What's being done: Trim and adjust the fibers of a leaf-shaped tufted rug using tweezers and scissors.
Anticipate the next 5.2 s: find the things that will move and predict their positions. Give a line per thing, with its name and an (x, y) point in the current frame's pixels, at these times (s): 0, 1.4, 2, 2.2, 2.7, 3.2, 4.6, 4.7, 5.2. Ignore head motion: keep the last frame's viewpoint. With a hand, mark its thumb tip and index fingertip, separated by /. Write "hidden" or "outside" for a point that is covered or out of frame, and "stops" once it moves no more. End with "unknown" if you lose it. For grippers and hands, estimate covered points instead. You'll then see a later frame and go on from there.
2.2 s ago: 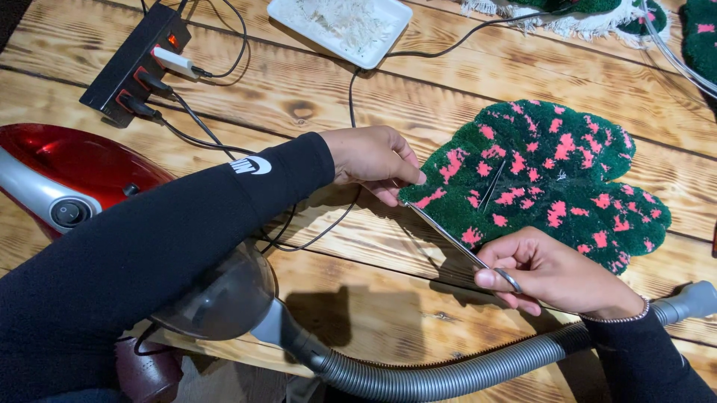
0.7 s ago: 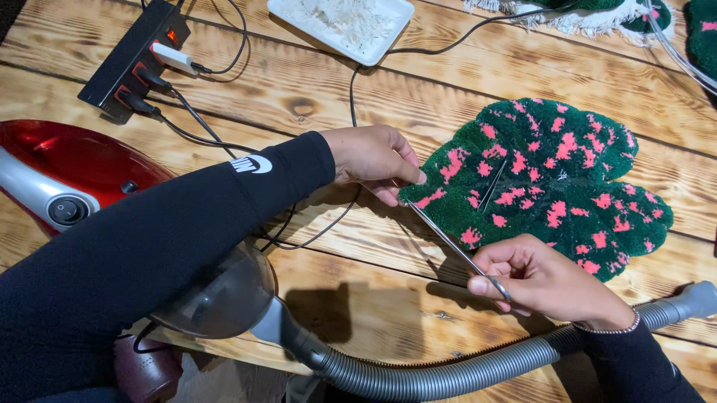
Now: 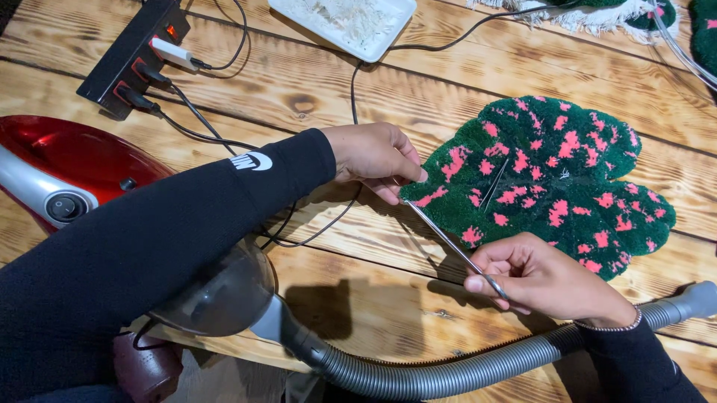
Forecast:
silver scissors: (462, 255) (453, 255) (458, 244) (459, 244) (459, 242) (458, 242) (452, 252) (452, 251) (428, 237)
left hand: (423, 177)/(416, 173) (389, 213)/(407, 173) (380, 204)/(395, 172) (378, 199)/(387, 167) (375, 197)/(374, 172) (376, 212)/(382, 184) (500, 141)/(488, 130) (449, 141)/(439, 138) (368, 195)/(366, 189)
right hand: (471, 284)/(483, 300) (461, 283)/(474, 292) (463, 270)/(477, 281) (463, 269)/(480, 281) (463, 268)/(480, 281) (463, 270)/(479, 282) (461, 286)/(484, 293) (459, 282)/(484, 292) (432, 266)/(466, 277)

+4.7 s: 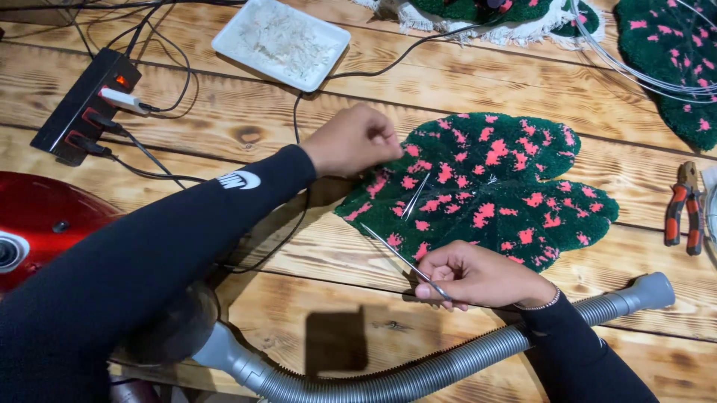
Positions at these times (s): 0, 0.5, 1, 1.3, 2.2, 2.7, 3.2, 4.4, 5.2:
silver scissors: (409, 263) (385, 252) (377, 250) (379, 249) (372, 251) (381, 260) (426, 262) (522, 198) (594, 166)
left hand: (399, 157)/(391, 154) (330, 215)/(328, 209) (331, 210)/(328, 211) (331, 211)/(328, 211) (324, 213)/(322, 211) (327, 222)/(327, 216) (325, 218)/(326, 224) (448, 155)/(444, 151) (418, 167)/(420, 161)
right hand: (417, 292)/(444, 300) (391, 280)/(425, 287) (378, 280)/(409, 278) (385, 273)/(393, 273) (370, 279)/(400, 276) (387, 295)/(426, 292) (437, 290)/(459, 300) (527, 221)/(530, 242) (569, 202)/(562, 198)

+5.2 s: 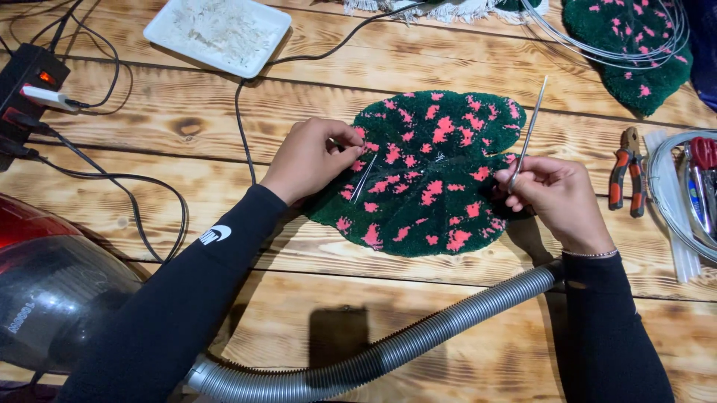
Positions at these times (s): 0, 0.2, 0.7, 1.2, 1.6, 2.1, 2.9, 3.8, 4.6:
green and pink leaf-shaped tufted rug: (423, 172) (430, 175) (430, 176) (421, 172) (419, 166) (427, 167) (437, 162) stops
silver scissors: (527, 140) (553, 133) (545, 137) (529, 137) (521, 138) (518, 140) (514, 143) stops
metal tweezers: (364, 178) (364, 178) (362, 155) (361, 133) (354, 110) (371, 116) (397, 169) (395, 144) (424, 156)
left hand: (358, 151)/(360, 145) (363, 153)/(359, 149) (372, 178)/(365, 170) (356, 141)/(352, 137) (352, 123)/(359, 112) (365, 138)/(373, 124) (382, 163)/(383, 158) (393, 151)/(380, 140) (426, 162)/(412, 154)
right hand: (506, 177)/(501, 174) (520, 166)/(516, 167) (522, 169)/(512, 164) (512, 174)/(503, 165) (507, 179)/(500, 167) (504, 180)/(499, 168) (501, 180)/(496, 169) stops

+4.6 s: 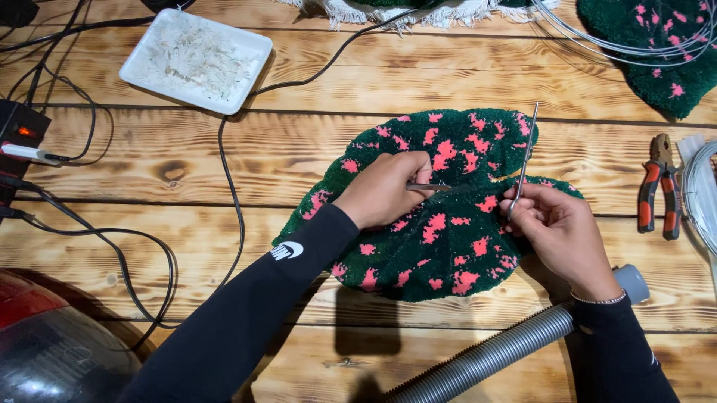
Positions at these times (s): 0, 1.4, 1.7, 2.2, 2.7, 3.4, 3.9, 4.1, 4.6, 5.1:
silver scissors: (523, 166) (427, 223) (441, 227) stops
metal tweezers: (427, 187) (363, 80) (446, 123) (512, 125) (465, 117) (447, 126) (447, 126) (447, 126) (478, 112) (500, 166)
left hand: (429, 193)/(413, 186) (365, 123)/(370, 91) (418, 143)/(429, 122) (398, 118)/(396, 99) (412, 147)/(408, 121) stops
right hand: (513, 207)/(505, 195) (461, 247)/(452, 229) (457, 185)/(451, 162) (498, 136)/(489, 131) (450, 128)/(448, 116) (433, 134)/(432, 122) (432, 135)/(431, 122) (433, 134)/(432, 123) (461, 121)/(457, 117) (482, 178)/(480, 172)

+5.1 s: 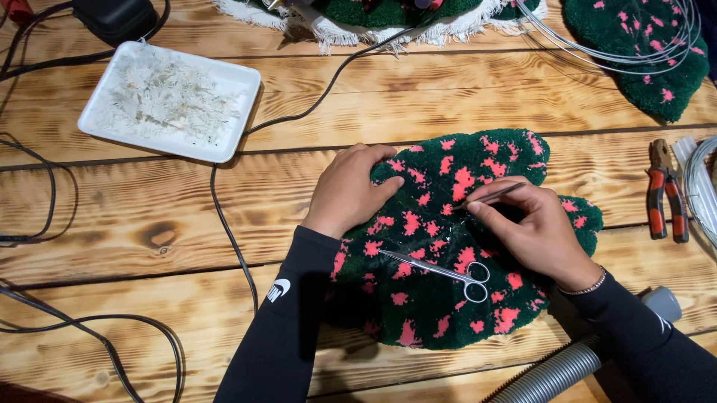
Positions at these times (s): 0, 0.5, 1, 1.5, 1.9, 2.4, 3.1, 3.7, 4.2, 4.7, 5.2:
metal tweezers: (491, 196) (501, 186) (511, 117) (525, 187) (517, 189) (499, 204) (493, 199) stops
left hand: (399, 182)/(391, 154) (403, 181)/(396, 149) (436, 210)/(430, 154) (464, 238)/(444, 169) (463, 256)/(443, 172) stops
right hand: (474, 209)/(470, 202) (482, 197)/(480, 186) (492, 135)/(499, 121) (509, 198)/(509, 185) (498, 199)/(500, 189) (480, 220)/(479, 210) (476, 214)/(476, 202) stops

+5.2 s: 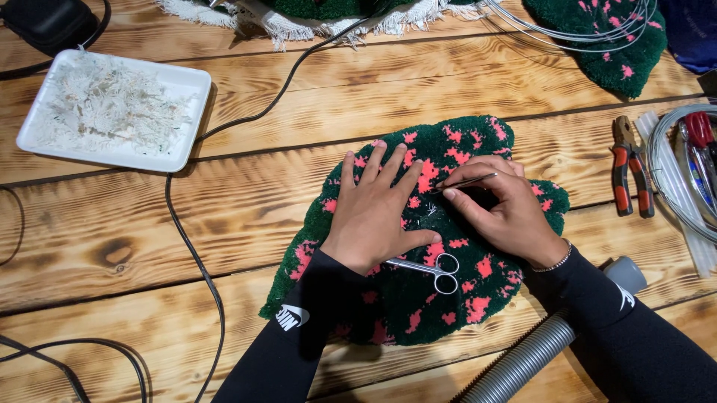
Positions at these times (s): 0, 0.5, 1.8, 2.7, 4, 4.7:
metal tweezers: (465, 182) (465, 196) (483, 210) stops
left hand: (436, 246)/(418, 162) (428, 243)/(416, 160) (441, 213)/(413, 153) stops
right hand: (449, 198)/(449, 187) (451, 213)/(449, 201) (467, 225)/(469, 212) stops

